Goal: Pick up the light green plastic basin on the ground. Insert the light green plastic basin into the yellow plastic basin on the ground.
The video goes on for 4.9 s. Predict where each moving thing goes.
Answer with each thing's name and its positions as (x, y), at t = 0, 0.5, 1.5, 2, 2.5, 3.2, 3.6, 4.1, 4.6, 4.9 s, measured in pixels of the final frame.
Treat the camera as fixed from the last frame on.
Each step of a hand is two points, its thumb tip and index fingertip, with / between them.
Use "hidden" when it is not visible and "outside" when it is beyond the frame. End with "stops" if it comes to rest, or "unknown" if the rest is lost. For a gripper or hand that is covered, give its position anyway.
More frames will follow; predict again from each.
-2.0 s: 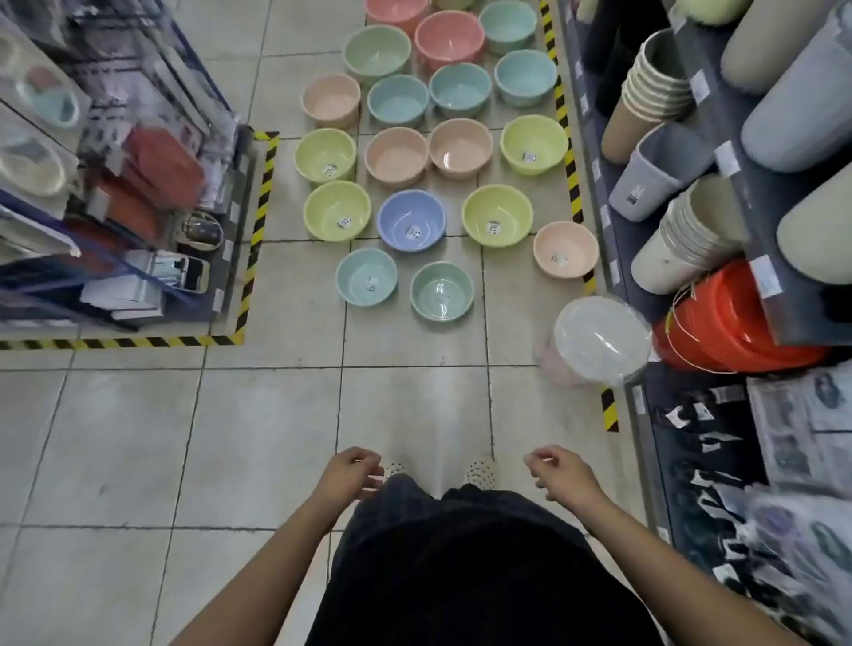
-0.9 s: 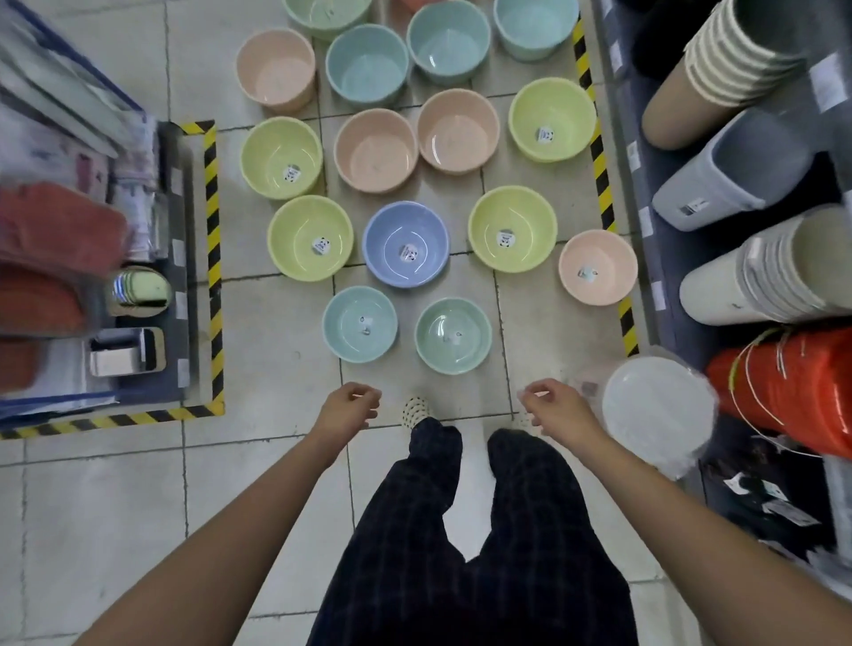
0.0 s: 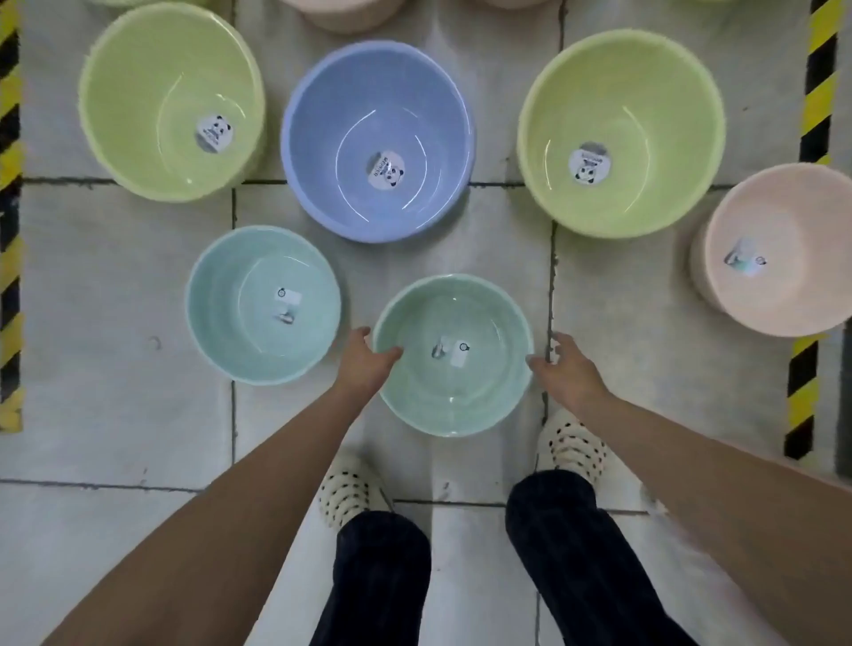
light green plastic basin: (453, 354) (451, 352) (235, 307) (275, 316) (300, 306) outside outside outside (832, 268) (832, 256)
left hand: (400, 350)/(368, 332) (375, 356)/(379, 338) (149, 334)/(154, 317) (205, 343)/(206, 322) (200, 330)/(204, 293) (805, 106)/(813, 52) outside outside/(848, 161) (766, 210)/(760, 193) (777, 192)/(771, 179)
right hand: (526, 354)/(552, 331) (523, 358)/(524, 326) (315, 292)/(318, 274) (338, 302)/(347, 287) (393, 301)/(404, 283) outside outside outside outside outside

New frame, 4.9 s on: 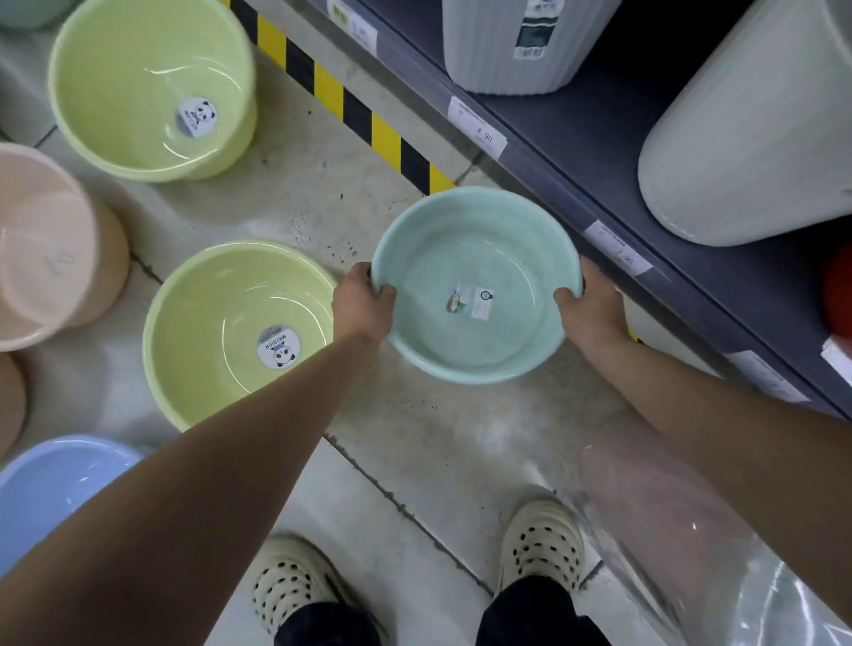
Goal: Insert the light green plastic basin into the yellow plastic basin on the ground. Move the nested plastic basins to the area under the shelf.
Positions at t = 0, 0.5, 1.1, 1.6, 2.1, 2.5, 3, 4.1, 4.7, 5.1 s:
light green plastic basin: (475, 285) (474, 295) (318, 264) (163, 332) (240, 330) (243, 343) (246, 350) (41, 379) outside outside
yellow plastic basin: (241, 334) (241, 334) (241, 334) (241, 334) (241, 334) (241, 334) (309, 345) (204, 357) (35, 531) (109, 523)
left hand: (383, 289)/(377, 273) (391, 305)/(390, 274) (187, 303)/(199, 275) (42, 395)/(61, 367) (159, 373)/(152, 360) (167, 391)/(149, 380) (169, 402)/(135, 353) outside outside outside
right hand: (565, 293)/(562, 266) (550, 309)/(560, 279) (441, 268)/(443, 224) (273, 291)/(295, 265) (316, 303)/(324, 300) (317, 317)/(329, 295) (321, 318)/(322, 289) (105, 292)/(90, 231) outside outside

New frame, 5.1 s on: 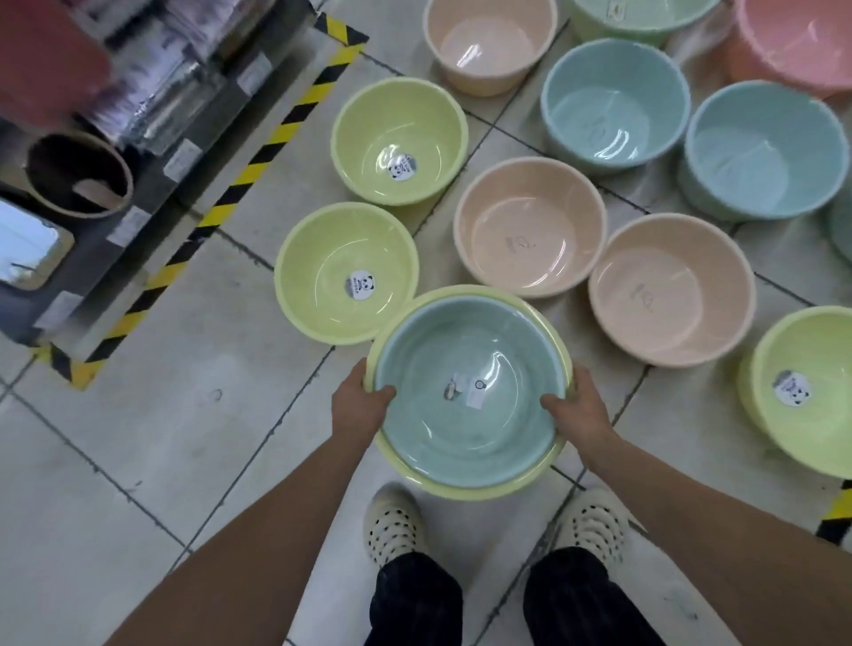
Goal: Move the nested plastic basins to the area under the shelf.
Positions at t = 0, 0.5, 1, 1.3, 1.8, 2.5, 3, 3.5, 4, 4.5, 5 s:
light green plastic basin: (469, 390) (464, 400) (462, 395) (441, 370) (339, 261) (326, 220) (326, 255) (330, 262) (296, 213) (292, 28) (376, 42)
yellow plastic basin: (469, 393) (461, 402) (453, 396) (416, 368) (227, 195) (259, 139) (276, 197) (285, 208) (228, 127) outside outside
left hand: (391, 389)/(381, 364) (401, 408)/(392, 393) (400, 401)/(392, 391) (365, 379)/(361, 369) (236, 249)/(233, 233) (254, 213)/(252, 199) (269, 241)/(269, 230) (278, 248)/(279, 236) (237, 195)/(238, 182) (215, 2)/outside (319, 13)/outside
right hand: (545, 403)/(558, 361) (527, 406)/(537, 366) (520, 398)/(532, 372) (508, 366)/(524, 339) (427, 276)/(458, 238) (390, 231)/(416, 208) (375, 274)/(400, 258) (376, 281)/(400, 270) (350, 233)/(377, 218) (362, 44)/(403, 26) (430, 72)/(454, 68)

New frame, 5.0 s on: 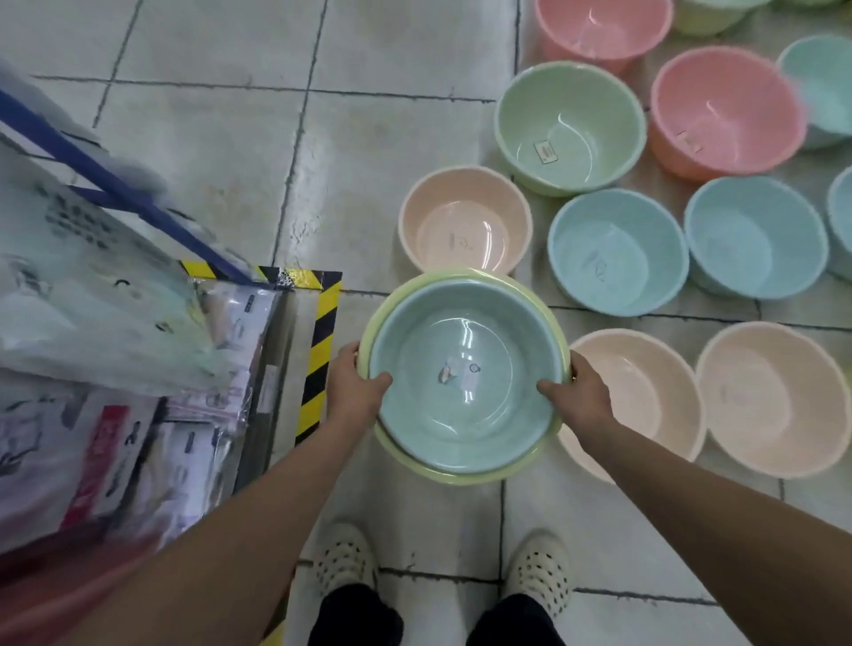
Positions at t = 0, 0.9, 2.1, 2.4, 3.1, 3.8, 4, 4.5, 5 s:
light green plastic basin: (465, 374) (458, 376) outside outside outside outside outside outside outside
yellow plastic basin: (463, 377) (456, 377) outside outside outside outside outside outside outside
left hand: (390, 375)/(370, 345) (404, 364)/(391, 342) outside outside outside outside outside outside outside
right hand: (541, 384)/(551, 360) (511, 394)/(520, 375) outside outside outside outside outside outside outside

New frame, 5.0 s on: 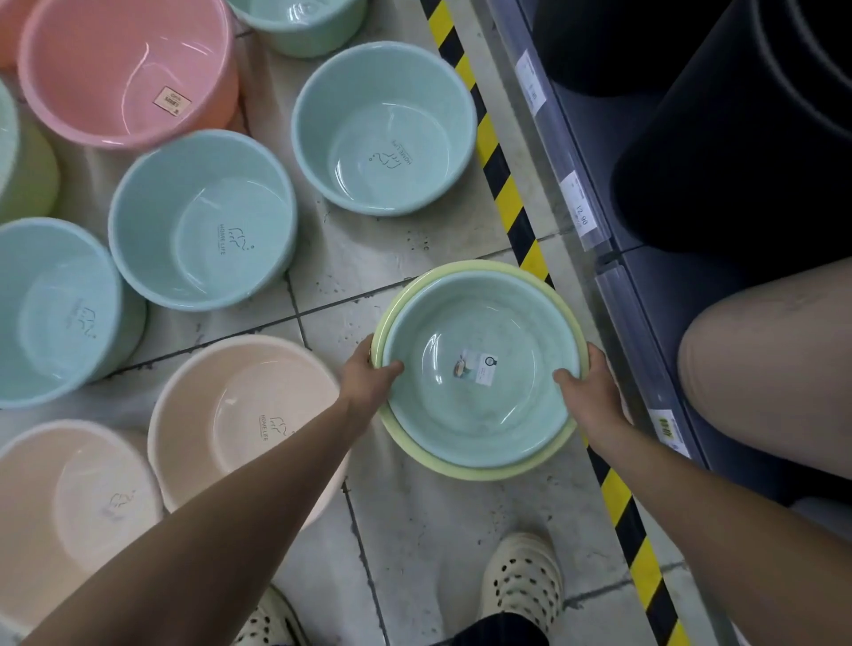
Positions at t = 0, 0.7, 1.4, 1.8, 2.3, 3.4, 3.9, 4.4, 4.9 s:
light green plastic basin: (481, 369) (332, 332) (181, 454) (229, 440) (258, 426) outside outside outside (2, 558)
yellow plastic basin: (481, 370) (333, 340) (183, 457) (230, 442) (259, 429) outside outside outside (4, 560)
left hand: (399, 367)/(393, 336) (197, 365)/(192, 337) (72, 526)/(75, 501) (137, 503)/(137, 485) (177, 478)/(169, 462) outside outside outside outside
right hand: (560, 372)/(570, 349) (439, 308)/(458, 268) (263, 405)/(269, 368) (296, 396)/(307, 365) (325, 394)/(329, 370) outside outside outside (65, 490)/(59, 464)

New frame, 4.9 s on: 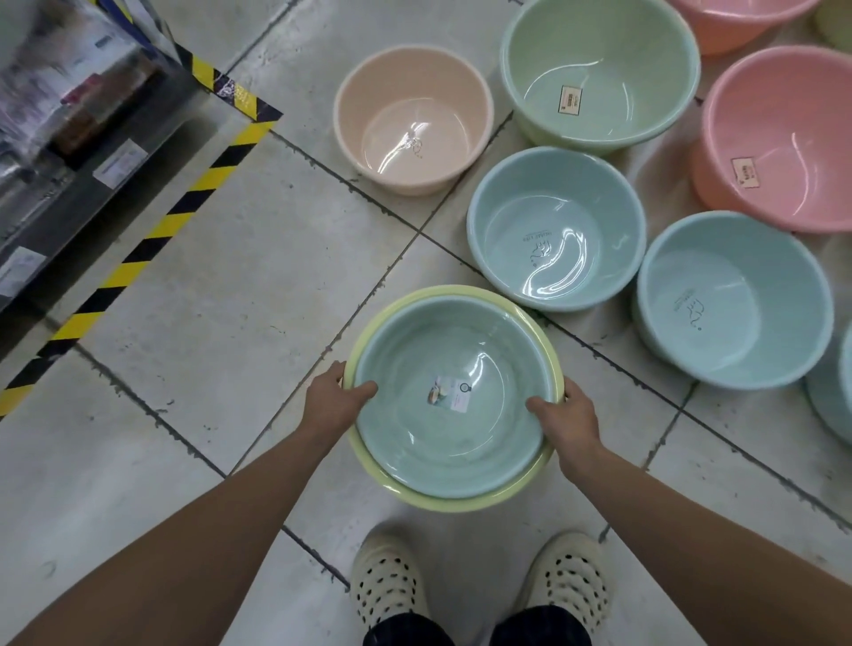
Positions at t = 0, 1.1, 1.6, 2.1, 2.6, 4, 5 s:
light green plastic basin: (454, 396) (525, 369) outside hidden outside outside outside
yellow plastic basin: (454, 398) (524, 374) outside hidden outside outside outside
left hand: (372, 389)/(370, 378) (424, 341)/(428, 328) outside unknown
right hand: (531, 402)/(539, 379) (621, 396)/(637, 366) outside unknown

